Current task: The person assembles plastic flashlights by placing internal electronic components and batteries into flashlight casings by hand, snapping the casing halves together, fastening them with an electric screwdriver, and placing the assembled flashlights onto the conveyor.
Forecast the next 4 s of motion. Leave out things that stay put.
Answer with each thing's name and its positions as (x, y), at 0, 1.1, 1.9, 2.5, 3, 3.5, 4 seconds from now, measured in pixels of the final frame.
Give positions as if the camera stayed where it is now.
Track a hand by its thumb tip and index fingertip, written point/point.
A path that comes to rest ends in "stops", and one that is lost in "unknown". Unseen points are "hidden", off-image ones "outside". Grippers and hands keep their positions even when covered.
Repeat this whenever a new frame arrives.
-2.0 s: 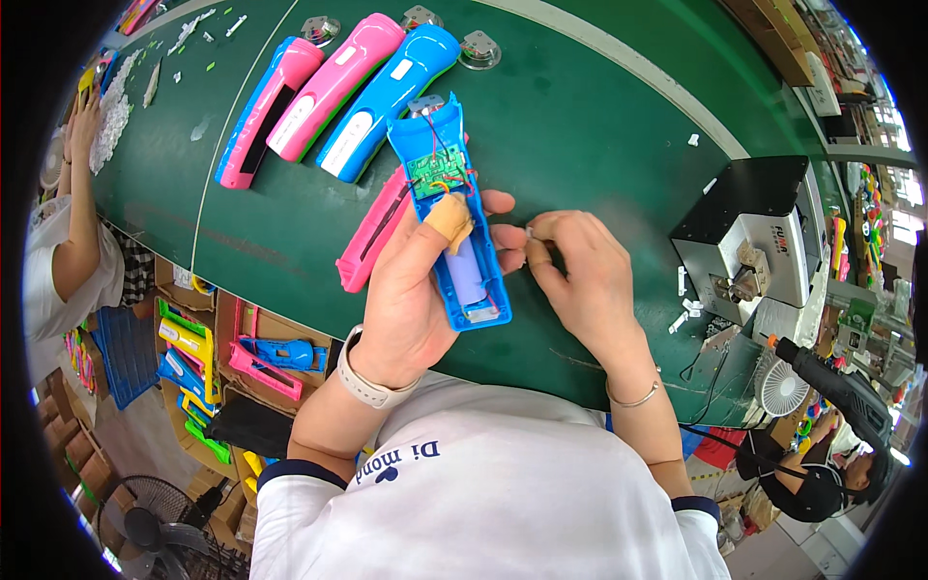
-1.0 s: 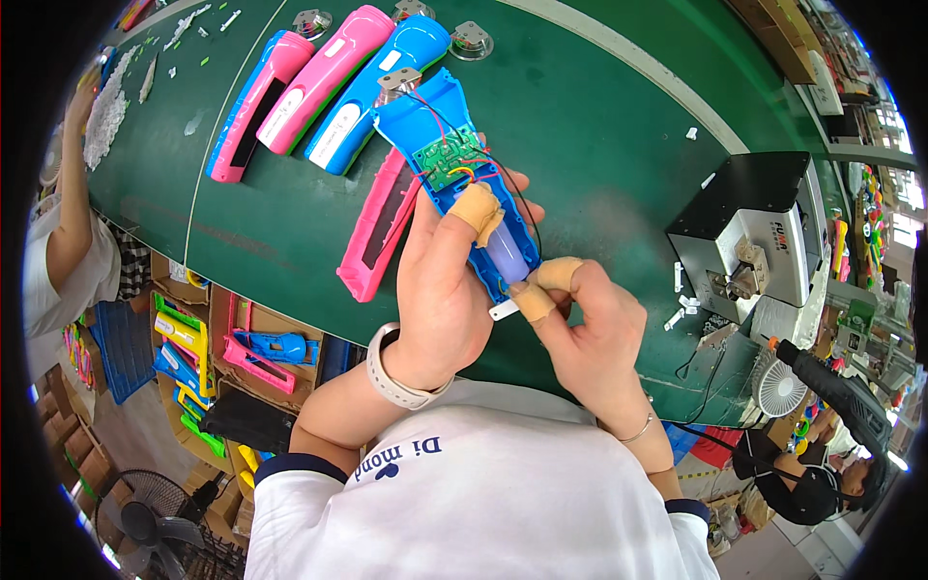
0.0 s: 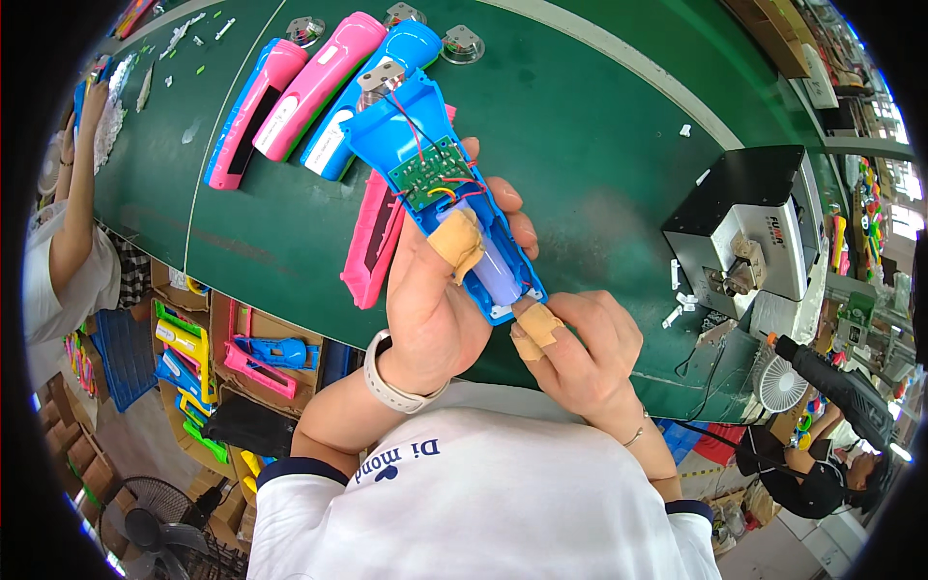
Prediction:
blue flashlight casing with battery and circuit board: (447, 203) (465, 218) (456, 236) (493, 227) (497, 296) (539, 232) (531, 232)
pink flashlight casing with solar panel: (373, 235) (373, 235) (373, 235) (373, 235) (519, 207) (565, 184) (575, 183)
small white plastic strip: (506, 309) hidden hidden (506, 324) (499, 335) (584, 326) (574, 303)
left hand: (440, 214)/(470, 145) (497, 244)/(494, 175) (494, 264)/(470, 177) (489, 235)/(518, 207) (489, 217)/(519, 187) (520, 242)/(545, 190) (533, 236)/(538, 175)
right hand: (516, 323)/(534, 320) (493, 315)/(522, 269) (478, 345)/(518, 284) (573, 282)/(599, 229) (527, 242)/(505, 193) (599, 281)/(595, 204) (603, 241)/(646, 175)

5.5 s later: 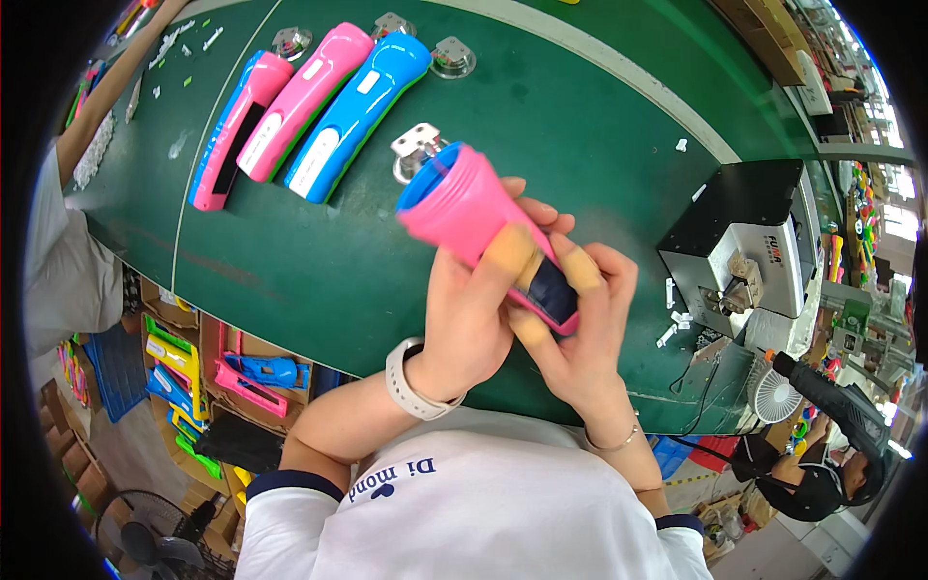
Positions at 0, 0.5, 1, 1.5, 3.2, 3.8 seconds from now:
blue flashlight casing with battery and circuit board: (432, 177) (460, 287) (473, 287) (471, 290) (559, 370) (566, 337)
pink flashlight casing with solar panel: (490, 239) (438, 318) (453, 324) (499, 254) (575, 396) (579, 355)
left hand: (514, 232)/(513, 182) (430, 367)/(483, 278) (333, 333)/(477, 207) (391, 208)/(531, 159) (574, 436)/(581, 333) (575, 359)/(583, 323)
right hand: (516, 303)/(564, 235) (485, 414)/(538, 336) (495, 403)/(543, 324) (594, 305)/(493, 323) (599, 371)/(600, 352) (624, 317)/(614, 299)

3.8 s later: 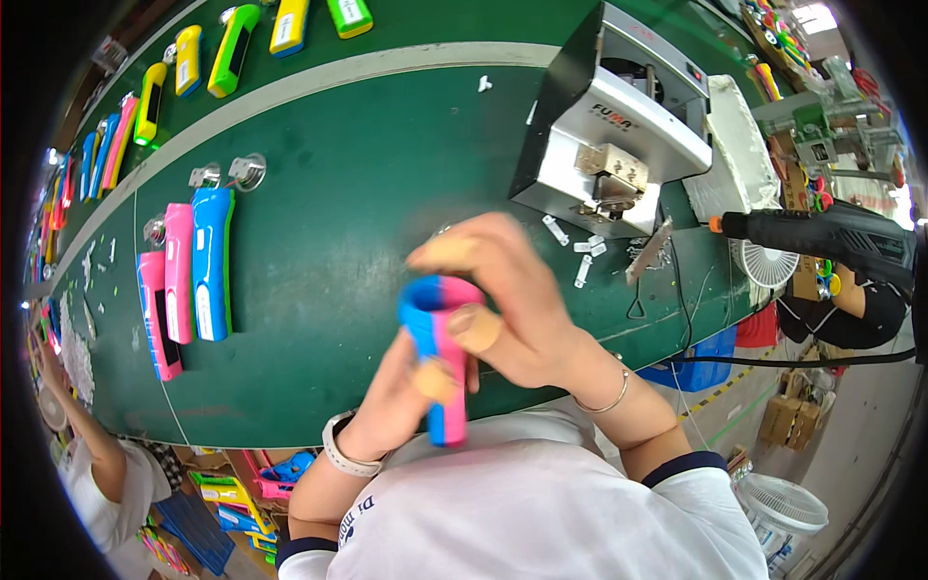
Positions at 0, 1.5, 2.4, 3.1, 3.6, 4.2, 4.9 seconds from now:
blue flashlight casing with battery and circuit board: (426, 348) (432, 306) (447, 308) (332, 267) (344, 297) (480, 374) (478, 397)
pink flashlight casing with solar panel: (455, 355) (408, 227) (426, 279) (311, 285) (320, 314) (458, 371) (452, 384)
yellow flashlight with white label: (290, 25) (290, 25) (290, 25) outside (303, 85) (288, 149) (288, 149)
green flashlight with white label: (348, 16) (348, 16) (348, 16) outside (344, 51) (338, 134) (338, 134)
left hand: (455, 361)/(471, 315) (429, 330)/(413, 266) (425, 338)/(382, 279) (323, 317)/(242, 260) (328, 358)/(238, 307) (459, 370)/(427, 311) (461, 405)/(432, 371)
right hand: (446, 310)/(444, 293) (444, 309)/(432, 294) (419, 207)/(400, 166) (337, 24)/outside (325, 126)/(340, 52) (451, 315)/(466, 311) (435, 348)/(456, 350)

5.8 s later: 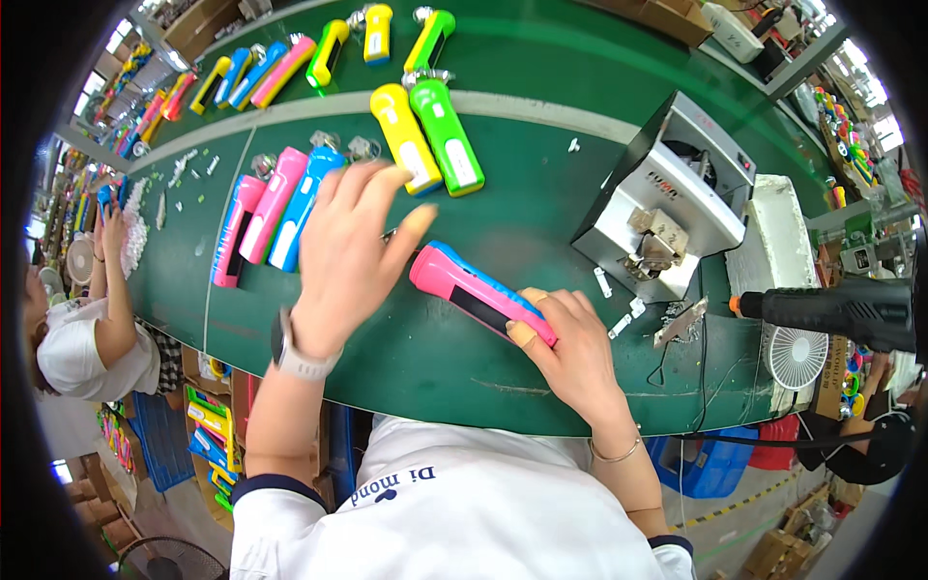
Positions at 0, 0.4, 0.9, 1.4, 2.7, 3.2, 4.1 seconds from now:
blue flashlight casing with battery and circuit board: (486, 281) (476, 289) hidden hidden hidden hidden (507, 299)
pink flashlight casing with solar panel: (478, 302) (485, 272) (470, 282) (493, 291) (499, 271) (506, 272) (503, 312)
yellow flashlight with white label: (405, 138) (370, 129) (351, 154) stops
green flashlight with white label: (447, 138) (412, 133) (379, 176) stops
black electric screwdriver: (838, 310) (838, 310) (838, 329) (786, 204) (781, 225) (706, 304) (754, 332)
left hand: (418, 212)/(406, 174) (432, 182)/(429, 163) (498, 335)/(526, 296) (534, 334)/(553, 291) (525, 295)/(540, 248) (526, 298)/(534, 256) (478, 328)/(483, 286)
right hand: (516, 332)/(529, 296) (664, 363)/(720, 342) (848, 306)/(855, 239) (810, 189)/(772, 137) (857, 306)/(789, 151) (720, 428)/(685, 232) (806, 421)/(781, 256)

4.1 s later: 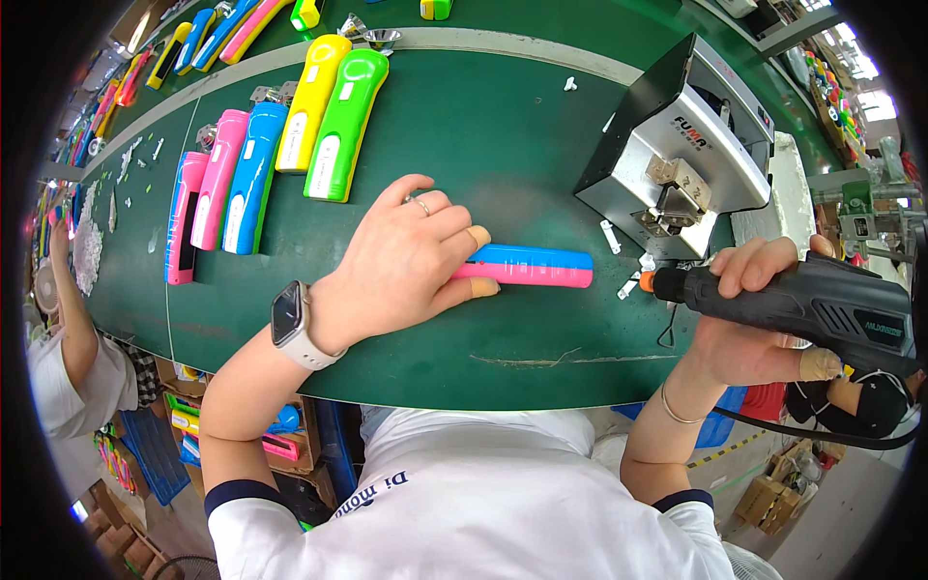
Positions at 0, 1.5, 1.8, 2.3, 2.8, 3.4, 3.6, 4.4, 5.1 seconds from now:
blue flashlight casing with battery and circuit board: (510, 257) (681, 27) stops
pink flashlight casing with solar panel: (505, 273) (676, 23) stops
green and yellow solar flashlight: (436, 9) (485, 211) (483, 249) (480, 249) (498, 230) (505, 213) (507, 214) (494, 272) (496, 252)
black electric screwdriver: (790, 302) (845, 238) (812, 211) (757, 252) (797, 294) (787, 280) (763, 260) (854, 297) (854, 297)
left hand: (475, 291)/(478, 243) (531, 271)/(569, 213) (531, 295)/(546, 242) (533, 288)/(547, 237) (505, 273)/(532, 218) (510, 244)/(528, 189) (511, 246)/(527, 190) (468, 296)/(473, 246) (467, 272)/(486, 220)
right hand: (835, 397)/(818, 224) (868, 227)/(843, 152) (863, 212)/(814, 117) (739, 257)/(706, 142) (802, 338)/(799, 192) (830, 297)/(805, 166) (760, 268)/(730, 160) (516, 297)/(532, 251) (510, 275)/(519, 233)

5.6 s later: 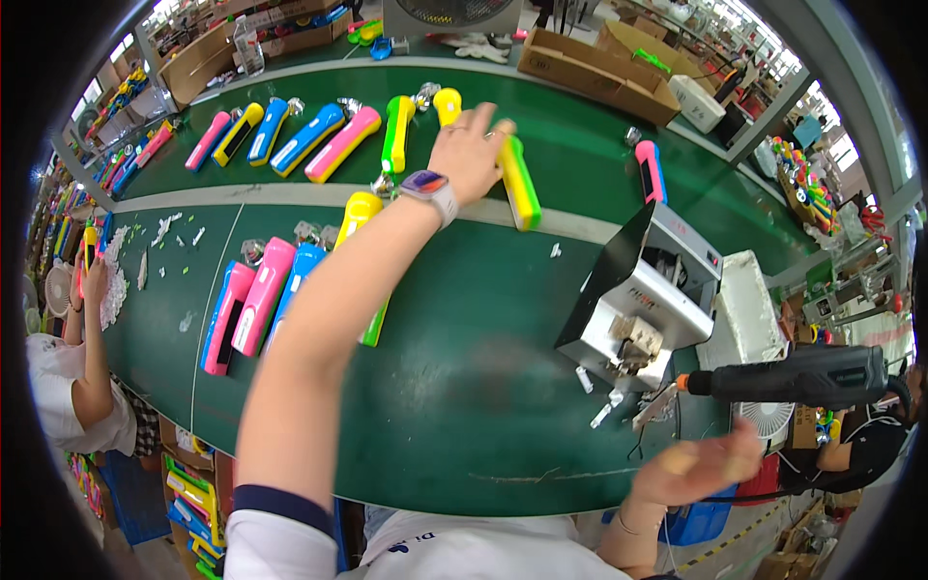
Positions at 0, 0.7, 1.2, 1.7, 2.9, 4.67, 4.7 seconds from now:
green and yellow solar flashlight: (516, 181) (596, 184) stops
yellow and blue solar flashlight: (448, 107) (381, 156) (481, 378) (482, 392) (494, 367) (485, 369) (485, 369)
black electric screwdriver: (790, 378) (770, 363) (737, 360) (735, 320) (733, 345) (680, 424) (680, 422)
left hand: (499, 162)/(509, 127) (393, 142)/(333, 84) (510, 412)/(532, 371) (520, 425)/(538, 394) (513, 396)/(531, 353) (540, 418)/(556, 392) (540, 417)/(558, 389)
right hand: (687, 444)/(749, 435) (794, 362)/(786, 280) (782, 400)/(747, 275) (788, 314)/(734, 252) (779, 348)/(756, 277) (724, 492)/(719, 353) (720, 491)/(718, 351)

